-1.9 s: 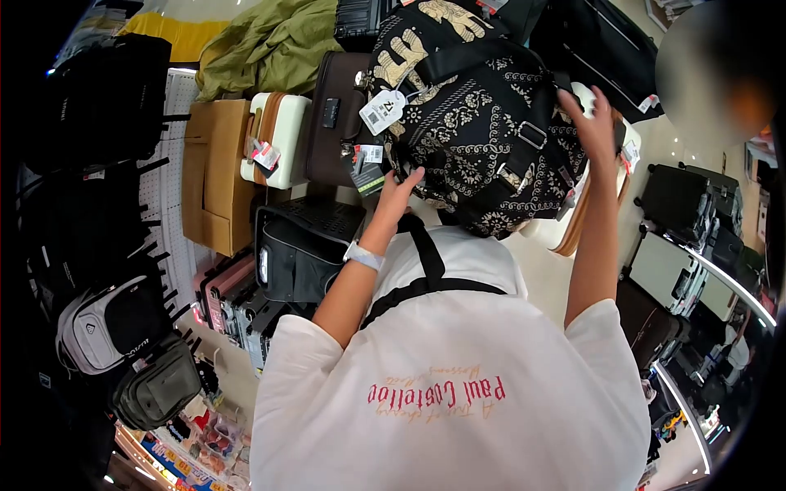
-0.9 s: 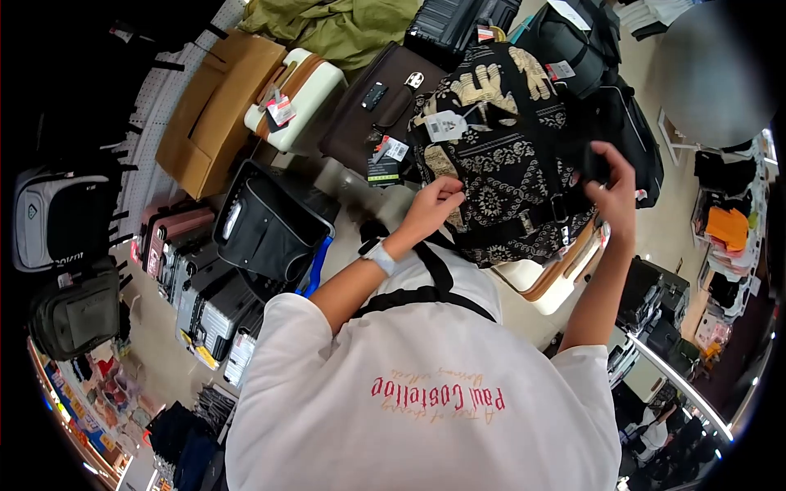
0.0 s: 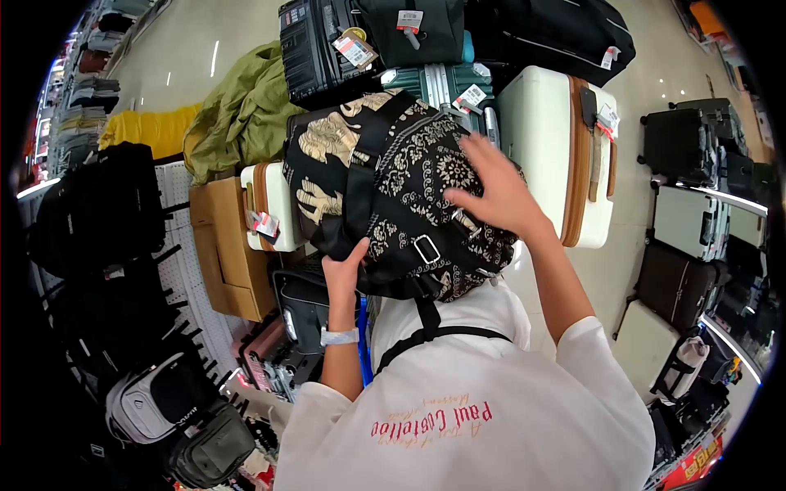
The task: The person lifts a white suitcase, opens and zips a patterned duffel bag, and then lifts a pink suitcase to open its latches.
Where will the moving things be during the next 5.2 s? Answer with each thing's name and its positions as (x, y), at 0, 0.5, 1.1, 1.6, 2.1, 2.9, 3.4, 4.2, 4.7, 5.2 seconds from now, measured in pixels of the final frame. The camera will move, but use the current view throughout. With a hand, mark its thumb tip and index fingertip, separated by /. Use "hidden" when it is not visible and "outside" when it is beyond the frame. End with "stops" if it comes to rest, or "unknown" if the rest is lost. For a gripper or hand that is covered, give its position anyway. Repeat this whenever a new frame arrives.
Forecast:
black elephant-patterned duffel bag: (399, 190) (419, 173) (432, 180) (405, 163) (411, 151) (463, 104) (424, 107) (437, 138) (436, 137) (423, 159)
left hand: (365, 239)/(360, 247) (369, 233)/(361, 229) (352, 238)/(337, 227) (382, 216)/(358, 201) (545, 244)/(543, 232) (575, 222)/(577, 208) (486, 220)/(473, 216) (370, 149)/(360, 151) (385, 131)/(366, 122) (353, 236)/(348, 228)
right hand: (452, 191)/(467, 139) (447, 178)/(450, 153) (445, 137)/(451, 144) (432, 76)/(434, 77) (525, 55)/(517, 61) (573, 45)/(559, 44) (516, 18)/(507, 28) (537, 149)/(531, 174) (511, 152)/(512, 155) (455, 164)/(459, 160)

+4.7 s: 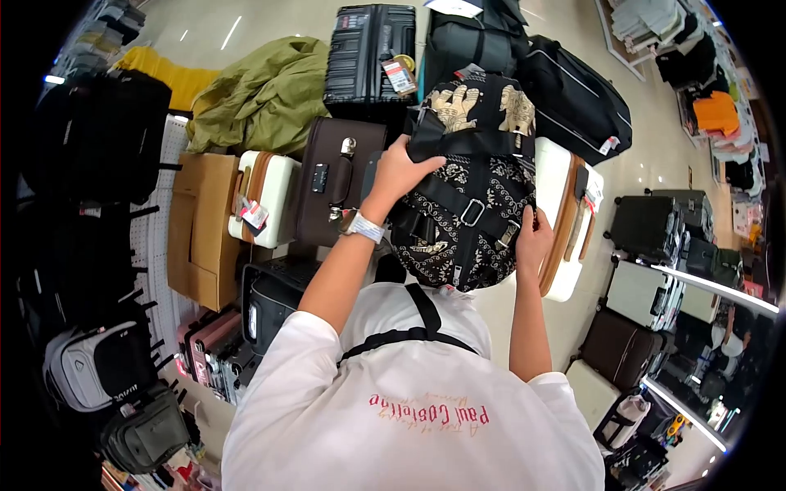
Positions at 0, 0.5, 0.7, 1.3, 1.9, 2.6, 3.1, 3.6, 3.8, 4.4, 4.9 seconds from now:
black elephant-patterned duffel bag: (469, 178) (458, 191) (441, 197) stops
black shopping basket with blue handle: (276, 304) (276, 304) (276, 304) (291, 326) (294, 329) (319, 324) stops
black duffel bag with striped handles: hidden hidden hidden (385, 476) (385, 476) (385, 476) (385, 476) (385, 476) (387, 476) (386, 476) (357, 480)
left hand: (440, 161)/(419, 147) (364, 247)/(359, 238) (338, 278)/(337, 274) (329, 378)/(334, 381) (331, 375)/(340, 382) (374, 392)/(373, 387) (353, 429)/(351, 423) outside outside outside outside
right hand: (531, 207)/(528, 209) (503, 205)/(504, 203) (463, 198)/(469, 201) (376, 346)/(389, 340) (387, 375)/(383, 369) (376, 372)/(371, 370) (367, 390)/(357, 389) (366, 459)/(369, 452) (382, 478)/(387, 470) (378, 486)/(382, 477) outside/(338, 485)

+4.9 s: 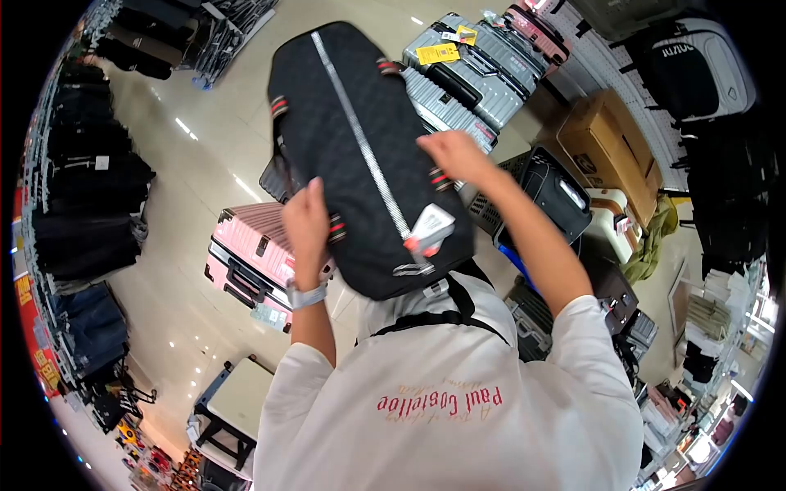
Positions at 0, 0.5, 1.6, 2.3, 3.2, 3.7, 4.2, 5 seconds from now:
black duffel bag with striped handles: (366, 160) (443, 114) (382, 296) stops
pink hard-shell suitcase: (255, 264) (255, 264) (264, 277) (283, 291) (312, 323) (380, 354) (402, 366) (399, 374)
left hand: (317, 180)/(316, 201) (455, 128)/(452, 147) (313, 292)/(284, 279) (297, 296)/(287, 284) (339, 338)/(333, 327) (382, 361)/(386, 352) (374, 361)/(381, 356) (375, 359)/(381, 345)
right hand: (420, 142)/(433, 153) (507, 89)/(516, 94) (403, 303)/(403, 299) (362, 338)/(365, 323) (359, 335)/(391, 324) (421, 358)/(447, 343) (421, 368)/(429, 364) (399, 382)/(397, 373)

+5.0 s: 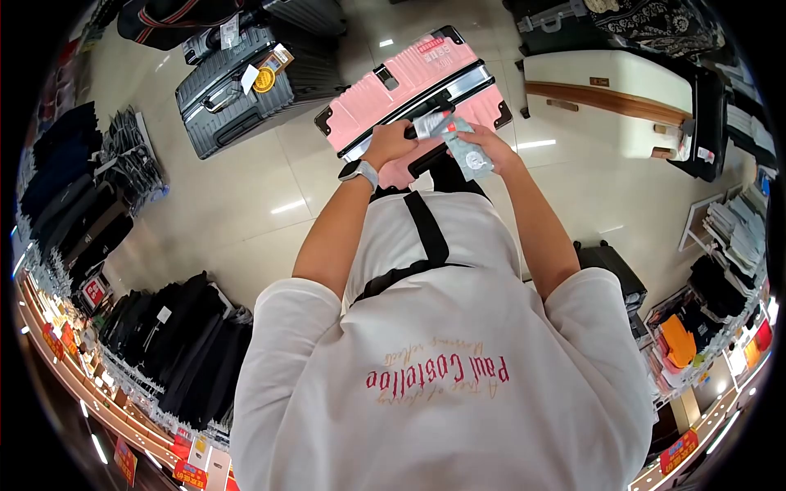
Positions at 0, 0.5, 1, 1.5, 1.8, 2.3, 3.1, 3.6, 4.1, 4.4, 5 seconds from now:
pink hard-shell suitcase: (411, 104) (410, 107) (410, 106) (405, 106) (404, 106) (407, 105) (415, 102) (417, 96) (421, 76) (421, 74) (419, 81)
left hand: (416, 144)/(411, 128) (417, 144)/(411, 129) (419, 144)/(412, 132) (408, 125)/(403, 118) (395, 108)/(399, 106) (414, 139)/(411, 131) (420, 139)/(420, 129) (423, 130)/(420, 120) (430, 107)/(423, 98) (430, 108)/(424, 98) (427, 118)/(421, 106)
right hand: (459, 136)/(449, 133) (461, 132)/(447, 129) (455, 126)/(443, 126) (479, 75)/(444, 89) (466, 117)/(461, 121) (442, 154)/(444, 152) (443, 153)/(444, 144) (455, 154)/(455, 143) (500, 148)/(499, 132) (505, 144)/(490, 135) (489, 161)/(479, 154)

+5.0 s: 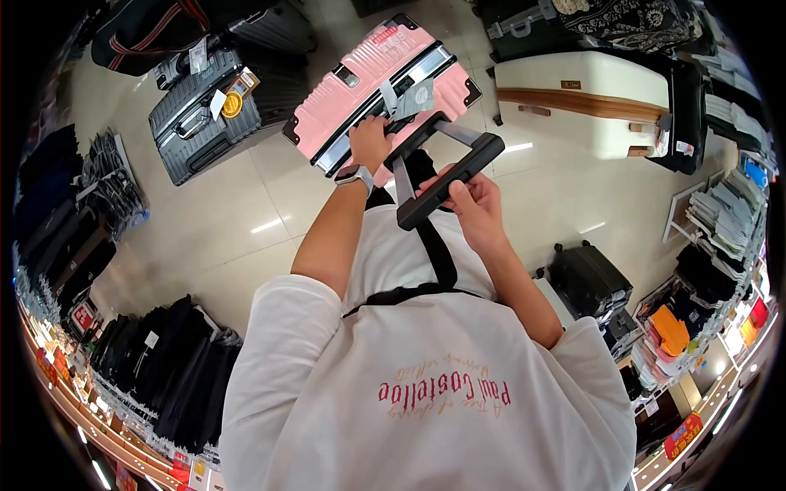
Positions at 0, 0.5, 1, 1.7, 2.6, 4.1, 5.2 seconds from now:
pink hard-shell suitcase: (381, 101) (379, 105) (372, 107) (373, 108) (377, 126) (337, 116) (372, 105)
left hand: (393, 135)/(387, 124) (389, 139)/(385, 128) (388, 144)/(383, 132) (391, 145)/(383, 135) (407, 148)/(401, 146) (310, 165)/(282, 151) (377, 202)/(376, 171)
right hand: (451, 182)/(441, 174) (452, 187)/(438, 180) (434, 165)/(423, 162) (413, 150)/(420, 164) (402, 120)/(392, 132) (390, 100)/(395, 104) (459, 116)/(461, 122)

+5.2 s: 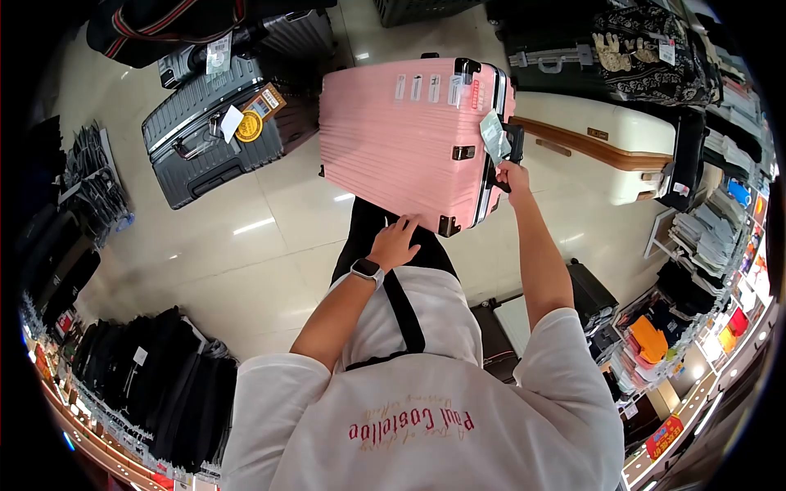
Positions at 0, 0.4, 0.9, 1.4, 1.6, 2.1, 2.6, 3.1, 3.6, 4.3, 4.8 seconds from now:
pink hard-shell suitcase: (415, 141) (418, 138) (439, 138) (430, 125) (418, 121) (412, 112) (417, 114) (417, 123) (417, 129) stops
left hand: (417, 247)/(417, 215) (350, 193)/(335, 177) (292, 166)/(260, 152) (296, 148)/(270, 149) (305, 143)/(278, 147) (305, 139)/(278, 147) (393, 185)/(387, 185) (376, 172)/(371, 173) (384, 175)/(377, 175) (388, 172)/(373, 172) (385, 164)/(372, 164)
right hand: (501, 164)/(503, 170) (515, 153)/(519, 160) (536, 153)/(538, 159) (520, 132)/(519, 136) (507, 127)/(504, 130) (506, 128)/(503, 123) (501, 146)/(496, 142) (456, 184)/(458, 181) (454, 174)/(469, 169) (455, 165)/(468, 164) (453, 163)/(467, 162)

